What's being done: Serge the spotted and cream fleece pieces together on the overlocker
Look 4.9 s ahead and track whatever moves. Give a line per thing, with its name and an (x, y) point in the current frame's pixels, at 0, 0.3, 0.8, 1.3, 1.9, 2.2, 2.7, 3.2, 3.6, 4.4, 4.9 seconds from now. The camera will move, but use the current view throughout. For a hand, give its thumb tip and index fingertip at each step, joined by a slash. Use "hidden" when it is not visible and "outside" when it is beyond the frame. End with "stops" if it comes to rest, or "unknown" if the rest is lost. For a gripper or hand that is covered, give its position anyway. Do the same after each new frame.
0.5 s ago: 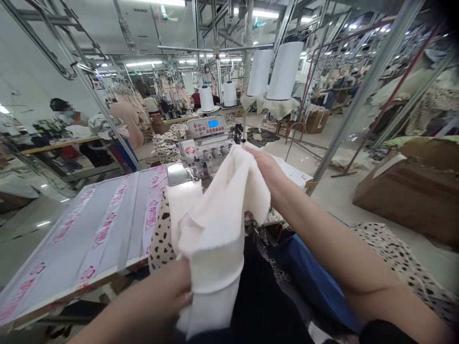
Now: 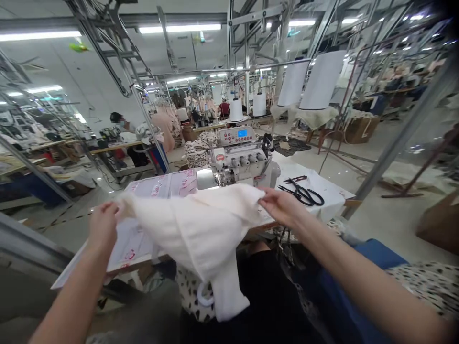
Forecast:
cream and spotted fleece pieces: (202, 239) (194, 241) (190, 234) (196, 246) (203, 236) (205, 229) (205, 226) (206, 223) stops
right hand: (262, 195)/(259, 185) (237, 198)/(238, 187) (213, 231)/(224, 231) (226, 243)/(223, 242) (223, 224)/(228, 231) (221, 232)/(230, 241) (221, 232)/(230, 241) (230, 197)/(222, 190) (227, 197)/(221, 189) (231, 225)/(247, 232) (236, 229)/(246, 237)

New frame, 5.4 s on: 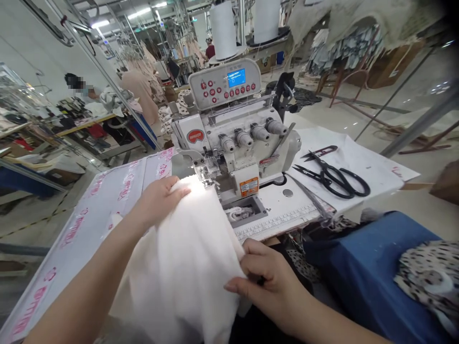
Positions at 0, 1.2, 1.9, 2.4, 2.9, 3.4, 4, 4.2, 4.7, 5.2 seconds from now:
cream and spotted fleece pieces: (181, 266) (182, 250) (185, 254) (171, 271) (195, 263) (157, 293) (150, 314) (148, 323) (151, 328) (153, 328)
left hand: (188, 189)/(177, 197) (176, 220)/(169, 191) (154, 241)/(146, 223) (37, 223)/(51, 219) (137, 234)/(141, 222) (34, 312)/(70, 287) outside outside outside outside
right hand: (229, 282)/(261, 290) (220, 252)/(220, 230) outside outside outside/(231, 328) outside outside outside outside outside

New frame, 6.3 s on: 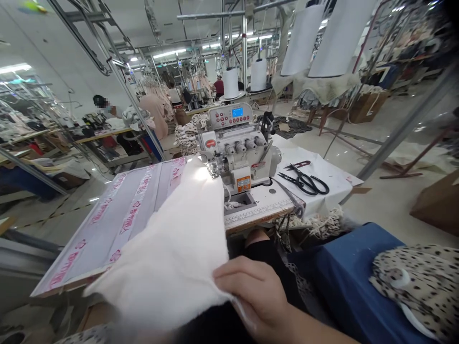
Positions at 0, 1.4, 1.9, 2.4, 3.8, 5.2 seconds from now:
cream and spotted fleece pieces: (176, 250) hidden (185, 213) (191, 214) (194, 215) (188, 203)

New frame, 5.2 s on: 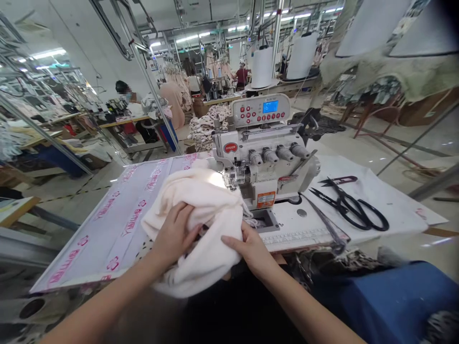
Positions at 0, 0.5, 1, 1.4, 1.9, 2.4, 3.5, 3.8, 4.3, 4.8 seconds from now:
cream and spotted fleece pieces: (195, 222) (192, 216) (200, 220) (195, 209) (197, 220) (201, 229) (197, 228) (198, 228) (202, 220) (182, 199)
left hand: (197, 227)/(196, 209) (208, 263)/(205, 248) (208, 249)/(197, 252) (197, 222)/(204, 216) (223, 230)/(227, 221) (221, 199)/(232, 199) (225, 210)/(234, 207) (230, 213)/(236, 208) (193, 216)/(202, 211) (202, 235)/(205, 221)
right hand: (223, 238)/(223, 221) (184, 235)/(182, 230) (216, 253)/(214, 231) (180, 227)/(176, 215) (236, 227)/(226, 228) (231, 232)/(228, 226) (236, 229)/(239, 234) (239, 231)/(241, 238) (224, 241)/(221, 224) (194, 225)/(185, 221)

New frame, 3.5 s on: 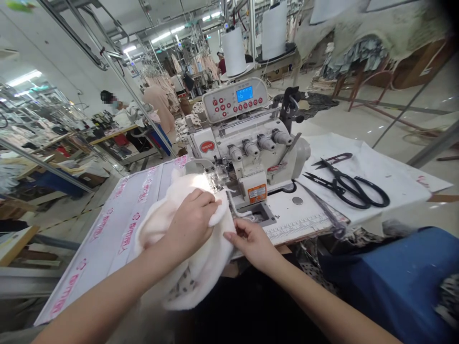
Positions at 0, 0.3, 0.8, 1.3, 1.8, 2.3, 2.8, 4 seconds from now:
cream and spotted fleece pieces: (183, 239) (184, 238) (186, 230) (161, 212) (173, 227) (167, 224) (176, 224) (172, 226)
left hand: (211, 214)/(221, 209) (216, 217)/(223, 210) (173, 229)/(184, 222) (183, 249)/(186, 233) (143, 268)/(152, 248) (205, 253)/(215, 232) (208, 222)/(209, 224) (216, 228)/(229, 218)
right hand: (226, 232)/(230, 237) (229, 234)/(233, 240) (214, 248)/(211, 229) (181, 235)/(173, 232) (229, 245)/(225, 222) (222, 249)/(211, 245) (224, 240)/(224, 228) (229, 233)/(231, 238)

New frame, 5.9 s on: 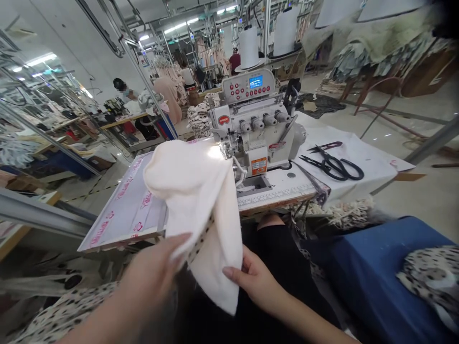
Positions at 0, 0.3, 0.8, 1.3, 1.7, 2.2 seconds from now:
right hand: (225, 270)/(219, 250) (233, 285)/(227, 273) (235, 309)/(238, 310) (240, 308)/(242, 324) (244, 302)/(247, 328) (246, 296)/(248, 322)

